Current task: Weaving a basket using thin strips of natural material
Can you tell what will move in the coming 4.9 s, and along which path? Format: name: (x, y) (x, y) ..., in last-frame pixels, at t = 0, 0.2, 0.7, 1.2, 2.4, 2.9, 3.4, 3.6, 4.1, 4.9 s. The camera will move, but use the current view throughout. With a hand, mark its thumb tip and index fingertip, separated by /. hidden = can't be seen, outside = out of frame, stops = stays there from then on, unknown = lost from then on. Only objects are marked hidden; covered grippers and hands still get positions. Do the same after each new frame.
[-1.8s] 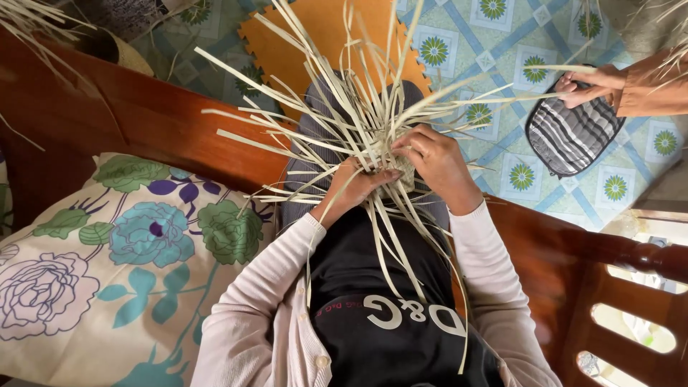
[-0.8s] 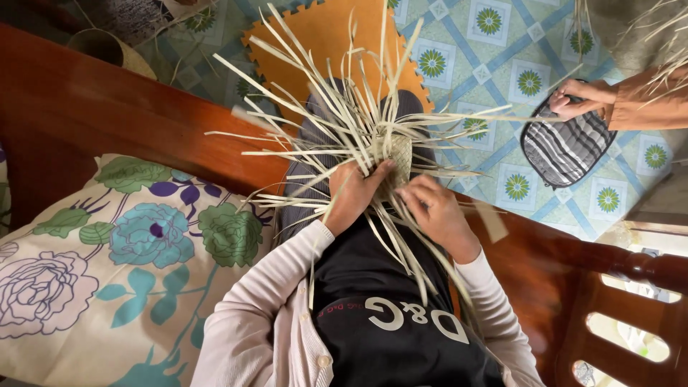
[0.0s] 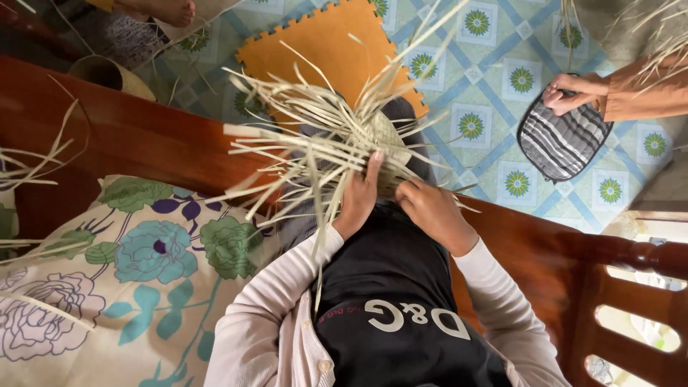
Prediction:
partly woven straw basket: (378, 142) (379, 135) (382, 165) (378, 162) (379, 161) (390, 163) (384, 165) stops
left hand: (385, 144)/(375, 184) (381, 125)/(372, 164) (390, 186)/(375, 189) (371, 181)/(365, 188) (368, 191)/(355, 183) (275, 195)/(277, 174) (352, 176)/(356, 174) (368, 176)/(357, 170) (369, 155)/(374, 160) (353, 178)/(353, 173)
right hand: (403, 201)/(402, 201) (389, 209)/(389, 210) (391, 184)/(391, 176) (378, 178)/(371, 167) (382, 195)/(370, 170) (390, 191)/(381, 172) (383, 192)/(378, 169) (386, 196)/(377, 170) (381, 196)/(370, 175) (380, 198)/(373, 169)

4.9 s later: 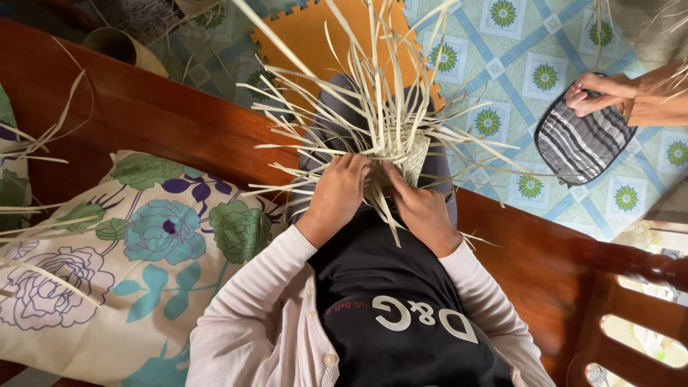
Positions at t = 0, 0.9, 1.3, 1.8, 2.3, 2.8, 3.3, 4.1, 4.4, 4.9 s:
left hand: (367, 170)/(368, 165) (374, 173)/(372, 173) (377, 173)/(378, 172) (378, 166)/(379, 165) (381, 171)/(382, 169) (377, 165)/(379, 162) (375, 167)/(377, 166) (380, 167)/(386, 159) stops
right hand: (394, 192)/(388, 162) (412, 175)/(421, 133) (406, 170)/(403, 160) (397, 176)/(386, 161) (388, 170)/(388, 166) (387, 169)/(390, 160) (412, 156)/(426, 118) (386, 154)/(391, 157) (385, 153)/(402, 165) (390, 173)/(392, 169)

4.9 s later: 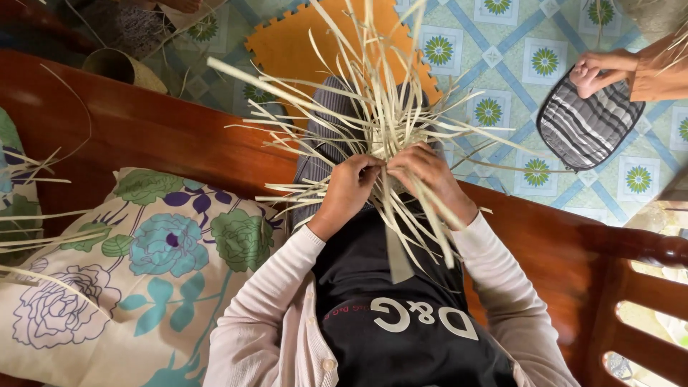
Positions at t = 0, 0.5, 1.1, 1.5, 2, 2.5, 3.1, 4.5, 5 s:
left hand: (377, 166)/(384, 161) (376, 165)/(381, 162) (381, 165)/(383, 168) (389, 170)/(386, 168) (387, 167)/(382, 168) (387, 162)/(382, 166) (382, 164)/(377, 184) (399, 169)/(387, 178) (400, 170)/(391, 177)
right hand: (386, 172)/(388, 169) (389, 178)/(383, 176) (397, 177)/(392, 176) (388, 162)/(391, 152) (398, 171)/(392, 168) (399, 160)/(393, 157) (405, 169)/(402, 172) (417, 224)/(418, 233) (406, 176)/(397, 167)

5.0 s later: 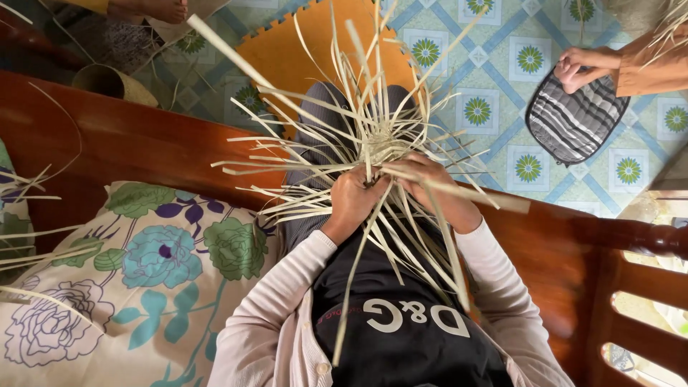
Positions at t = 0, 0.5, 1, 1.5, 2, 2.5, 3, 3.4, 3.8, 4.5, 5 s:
partly woven straw basket: (385, 155) (385, 154) (381, 168) (392, 155) (382, 159) (386, 158) (384, 164) stops
left hand: (389, 173)/(381, 181) (386, 168)/(373, 183) (362, 188)/(364, 185) (303, 201)/(299, 188) (365, 176)/(361, 168) (366, 172)/(363, 173) (362, 170)/(363, 175) (359, 174)/(362, 176) (365, 174)/(366, 176) (362, 170)/(360, 168) (368, 178)/(370, 178)
right hand: (396, 179)/(387, 171) (368, 206)/(363, 206) (349, 226)/(336, 212) (364, 201)/(370, 154) (366, 200)/(377, 160) (392, 175)/(401, 155) (409, 187)/(392, 150) (377, 184)/(373, 177) (374, 167)/(373, 165) (370, 179)/(374, 169) (371, 171)/(379, 169)

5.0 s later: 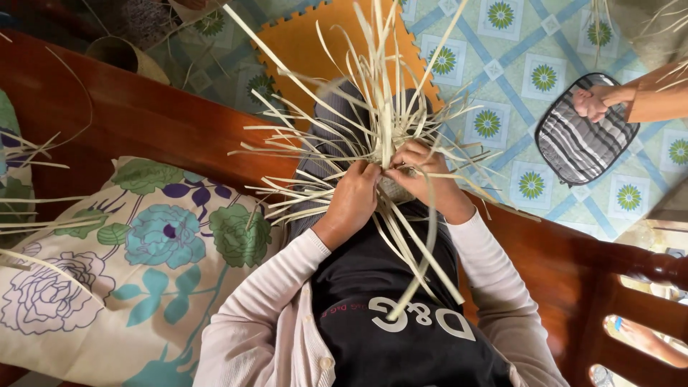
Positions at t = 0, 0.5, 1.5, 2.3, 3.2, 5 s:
left hand: (379, 177)/(381, 178) (380, 179)/(384, 176) (385, 177)/(387, 173) (386, 173)/(382, 175) (385, 167)/(384, 168) (395, 171)/(393, 169)
right hand: (384, 171)/(392, 169) (387, 172)/(394, 165) (388, 178)/(398, 177) (394, 171)/(397, 170) (411, 179)/(410, 173) (427, 239)/(429, 231)

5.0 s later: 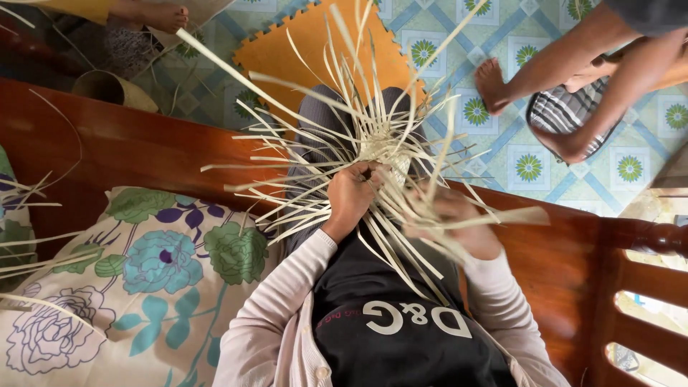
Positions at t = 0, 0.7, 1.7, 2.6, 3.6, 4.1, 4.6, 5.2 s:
partly woven straw basket: (386, 160) (385, 162) (381, 162) (380, 160) (384, 162) (384, 169) (381, 174) (384, 167)
left hand: (382, 172)/(380, 171) (381, 161)/(374, 189) (383, 171)/(382, 172) (332, 192)/(334, 191) (364, 177)/(355, 176) (360, 179)/(359, 179) (365, 181)/(364, 179) (367, 184)/(367, 181)
right hand: (418, 237)/(420, 228) (399, 169)/(404, 164) (390, 177)/(386, 178) (363, 203)/(372, 158) (402, 169)/(398, 155) (414, 188)/(407, 159) (396, 176)/(398, 176) (373, 169)/(372, 169)

